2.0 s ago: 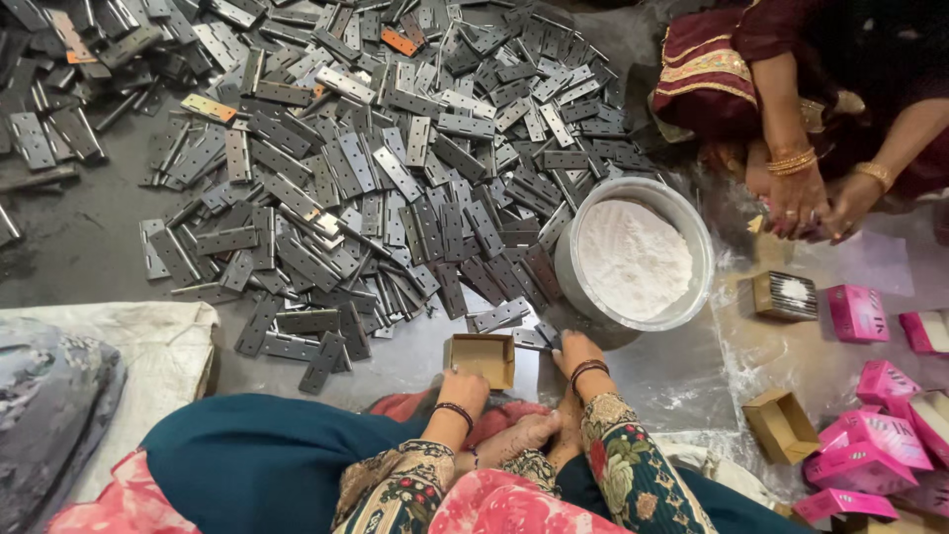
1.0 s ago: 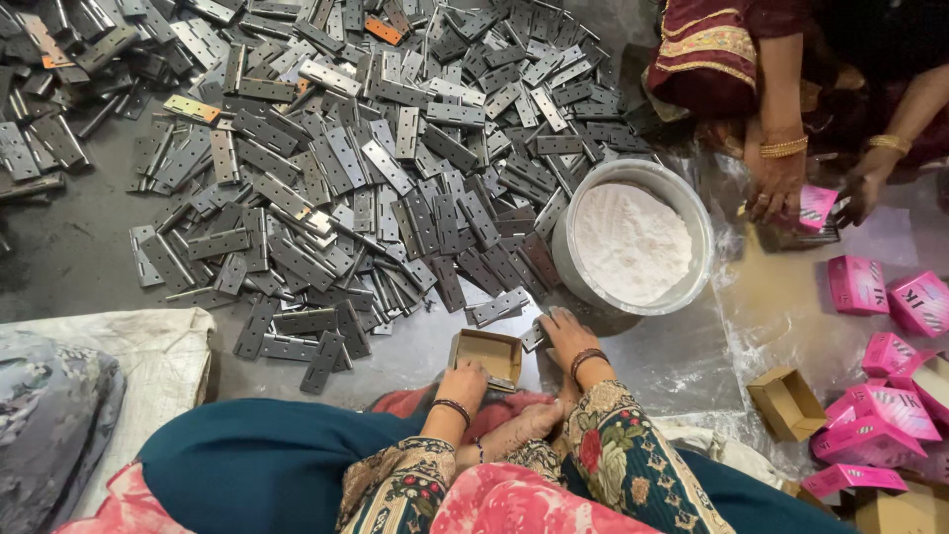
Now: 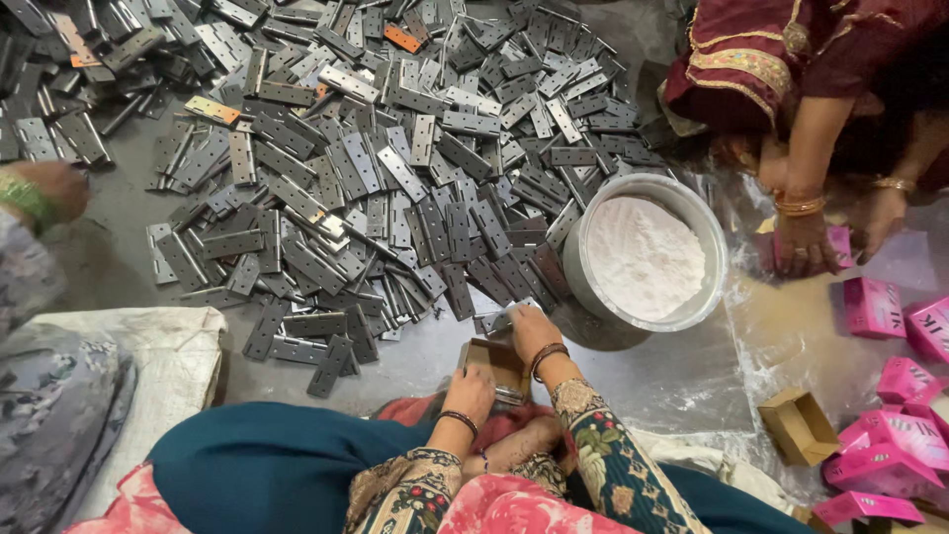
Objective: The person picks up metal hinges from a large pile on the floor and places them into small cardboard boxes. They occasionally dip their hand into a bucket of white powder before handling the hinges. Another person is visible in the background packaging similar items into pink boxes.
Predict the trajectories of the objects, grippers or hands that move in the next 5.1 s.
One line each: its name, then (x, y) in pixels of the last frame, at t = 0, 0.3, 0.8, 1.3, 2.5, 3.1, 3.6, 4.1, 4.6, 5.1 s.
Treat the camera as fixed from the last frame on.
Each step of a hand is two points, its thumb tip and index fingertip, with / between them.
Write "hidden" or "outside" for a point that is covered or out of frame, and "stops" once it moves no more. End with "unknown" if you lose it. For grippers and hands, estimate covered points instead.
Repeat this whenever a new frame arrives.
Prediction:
steel hinge: (507, 317) (503, 318) (496, 374) hidden hidden hidden hidden hidden hidden hidden
steel hinge: (534, 283) (534, 283) (534, 283) (534, 283) (523, 272) (549, 351) (544, 332) (519, 357) hidden hidden
left hand: (485, 393)/(486, 390) (482, 390)/(481, 388) (486, 388)/(488, 376) (487, 392)/(490, 383) (486, 390)/(488, 376) (489, 388)/(492, 378) (488, 384)/(488, 370) (490, 385)/(495, 364) stops
right hand: (517, 330)/(509, 315) (524, 344)/(529, 321) (509, 374)/(509, 371) (513, 335)/(516, 316) (509, 299)/(512, 266) (560, 370)/(566, 349) (551, 345)/(557, 338) (530, 349)/(533, 344) (553, 362)/(562, 335) (568, 346)/(572, 322)

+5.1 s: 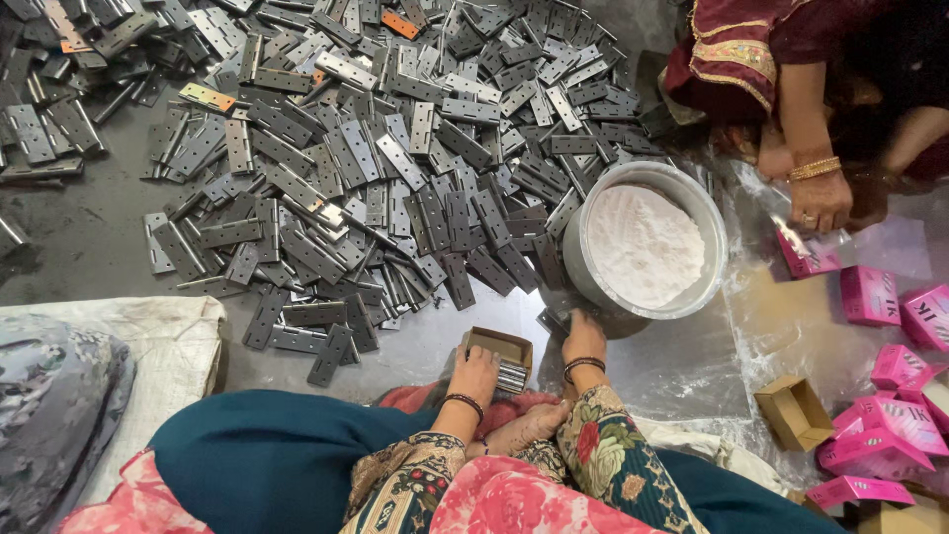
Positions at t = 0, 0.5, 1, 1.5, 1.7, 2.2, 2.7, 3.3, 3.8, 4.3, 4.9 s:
steel hinge: (555, 323) (547, 336) (504, 337) hidden hidden hidden hidden hidden hidden hidden hidden
steel hinge: (516, 267) (516, 267) (516, 267) (516, 267) (515, 270) (545, 315) (591, 342) (483, 357) hidden hidden hidden
steel hinge: (491, 271) (491, 271) (491, 271) (491, 271) (491, 271) (491, 271) (491, 271) (491, 271) (491, 271) (513, 271) (579, 338)
left hand: (489, 371)/(494, 353) (488, 370)/(494, 353) (488, 369)/(490, 357) (498, 374)/(518, 347) (503, 378)/(520, 351) (503, 378)/(506, 355) (499, 380)/(511, 353) (491, 406)/(483, 384) (489, 381)/(490, 347) (490, 374)/(493, 362) (492, 374)/(490, 349)
right hand: (568, 336)/(573, 312) (539, 358)/(561, 336) (517, 347)/(521, 343) (524, 305)/(518, 299) (515, 288)/(522, 260) (563, 324)/(563, 319) (596, 355)/(600, 348) (505, 361)/(503, 360) (510, 363)/(506, 361) (519, 305)/(516, 268) (579, 346)/(584, 342)

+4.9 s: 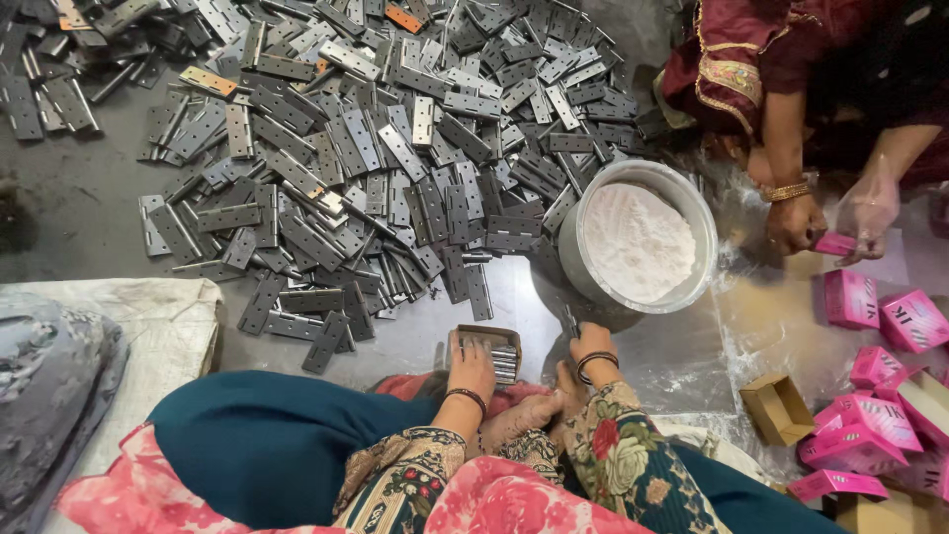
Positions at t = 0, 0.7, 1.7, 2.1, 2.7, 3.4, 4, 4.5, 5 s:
steel hinge: (571, 323) (478, 340) hidden hidden hidden hidden hidden hidden hidden
steel hinge: (479, 292) (479, 292) (543, 305) (484, 336) hidden hidden hidden hidden hidden
steel hinge: (512, 242) (512, 242) (512, 242) (512, 242) (536, 255) (557, 343) (478, 339) hidden hidden
left hand: (485, 362)/(484, 337) (476, 366)/(474, 355) (483, 367)/(477, 355) (482, 371)/(477, 358) (480, 369)/(475, 360) (485, 370)/(481, 357) (484, 369)/(481, 363) (481, 347)/(480, 349) (482, 358)/(478, 354)
right hand: (570, 337)/(575, 334) (497, 351)/(496, 350) (560, 316)/(557, 308) (503, 338)/(496, 335) (524, 286)/(544, 257) (578, 342)/(580, 336) (505, 344)/(504, 341) (535, 306)/(524, 293) (499, 297)/(496, 278)

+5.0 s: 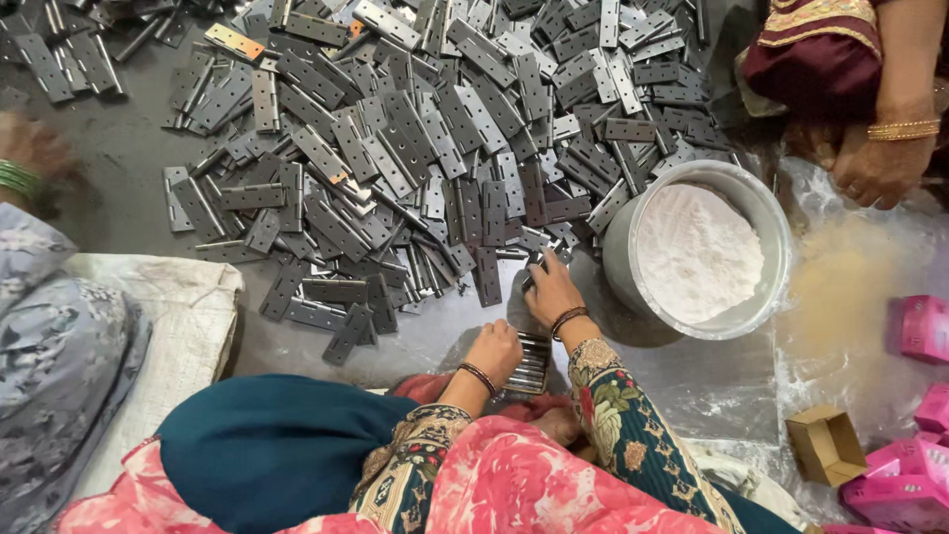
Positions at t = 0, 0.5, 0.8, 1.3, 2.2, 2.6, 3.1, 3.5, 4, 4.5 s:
steel hinge: (546, 263) (598, 301) (615, 331) (598, 347) (605, 347) (615, 348) (601, 341) (509, 326) (503, 324) (517, 332)
left hand: (508, 353)/(505, 348) (512, 351)/(512, 345) (520, 351)/(523, 344) (519, 350)/(520, 347) (517, 351)/(519, 352) (517, 352)/(523, 340) (501, 336)/(498, 333) (497, 332)/(481, 318) (498, 327)/(484, 321) (502, 346)/(492, 325)
right hand: (532, 290)/(530, 269) (602, 330)/(593, 302) (627, 355)/(626, 322) (626, 361)/(624, 335) (606, 369)/(626, 349) (625, 363)/(630, 334) (603, 354)/(614, 337) (546, 343)/(536, 330) (520, 347)/(512, 331) (538, 348)/(542, 329)

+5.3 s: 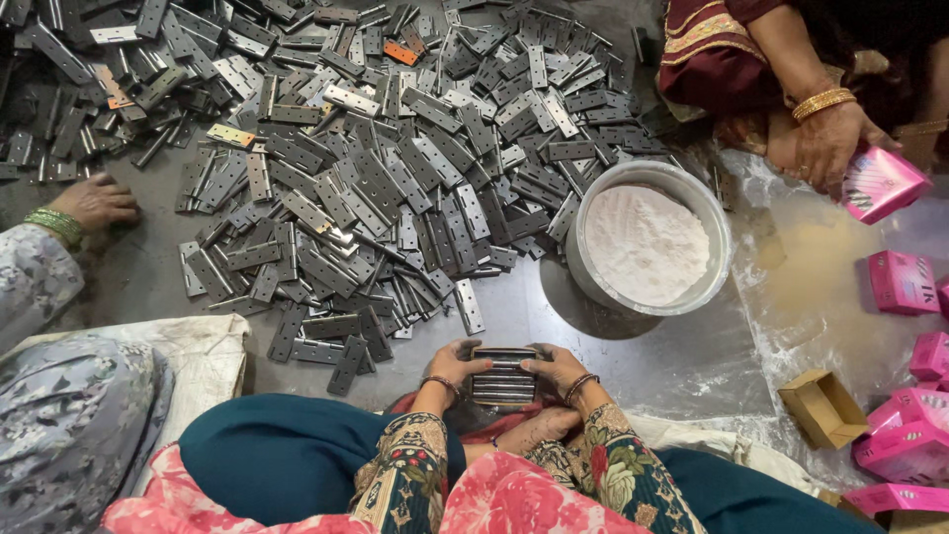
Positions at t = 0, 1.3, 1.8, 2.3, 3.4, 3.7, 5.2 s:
small brown cardboard box: (503, 377) (503, 378) (504, 376) (505, 372) (506, 354) (506, 351) (514, 355)
steel hinge: (504, 353) (506, 354) (507, 349) (510, 347) (509, 327) (508, 326) (516, 329)
left hand: (490, 366)/(482, 341) (492, 357)/(487, 344) (493, 353)/(491, 347) (496, 351)/(489, 337) (473, 345)/(478, 333) (485, 354)/(490, 351) (491, 336)/(492, 330)
right hand: (525, 364)/(523, 350) (527, 355)/(522, 345) (529, 352)/(525, 349) (528, 353)/(527, 342) (538, 360)/(538, 350) (525, 366)/(529, 356) (547, 350)/(544, 332)

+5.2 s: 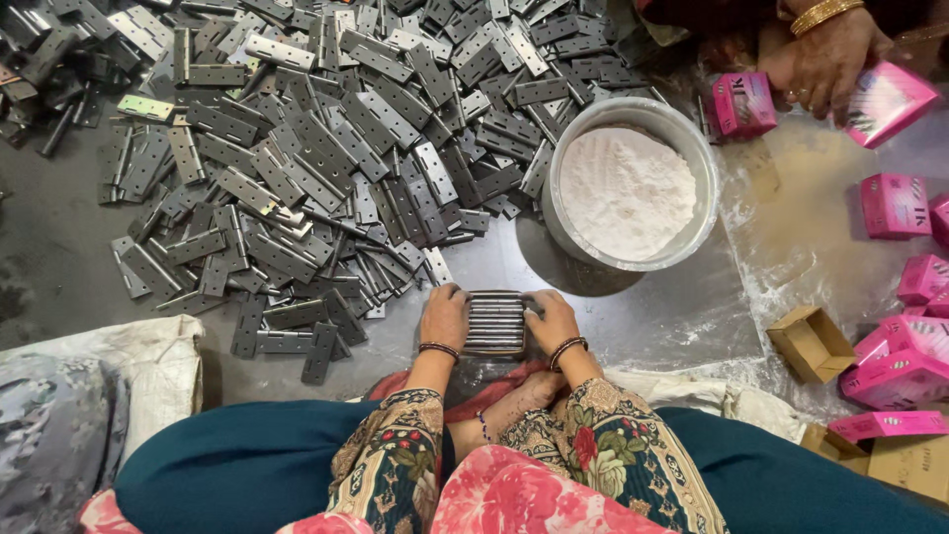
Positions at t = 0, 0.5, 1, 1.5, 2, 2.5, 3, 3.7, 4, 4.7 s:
small brown cardboard box: (494, 323) (486, 332) (488, 331) (485, 333) (505, 334) (511, 339) (524, 342) (522, 336) (522, 336) (505, 349)
steel hinge: (494, 295) (489, 300) (492, 300) hidden hidden hidden (525, 318) (519, 308) (535, 298) (543, 313)
left hand: (468, 304)/(469, 298) (462, 301)/(460, 293) (466, 306)/(468, 297) (496, 333)/(516, 310) (500, 325)/(511, 303) (519, 334)/(513, 315) (516, 326)/(518, 318) (525, 312)/(524, 298) (532, 291)/(527, 283) (489, 320)/(489, 312)
right hand: (528, 314)/(524, 296) (524, 275)/(513, 262) (728, 364)/(705, 346) (647, 392)/(608, 343) (557, 332)/(532, 296) (545, 317)/(527, 289) (571, 331)/(568, 319) (564, 334)/(561, 303) (544, 310)/(552, 289) (554, 324)/(557, 311)

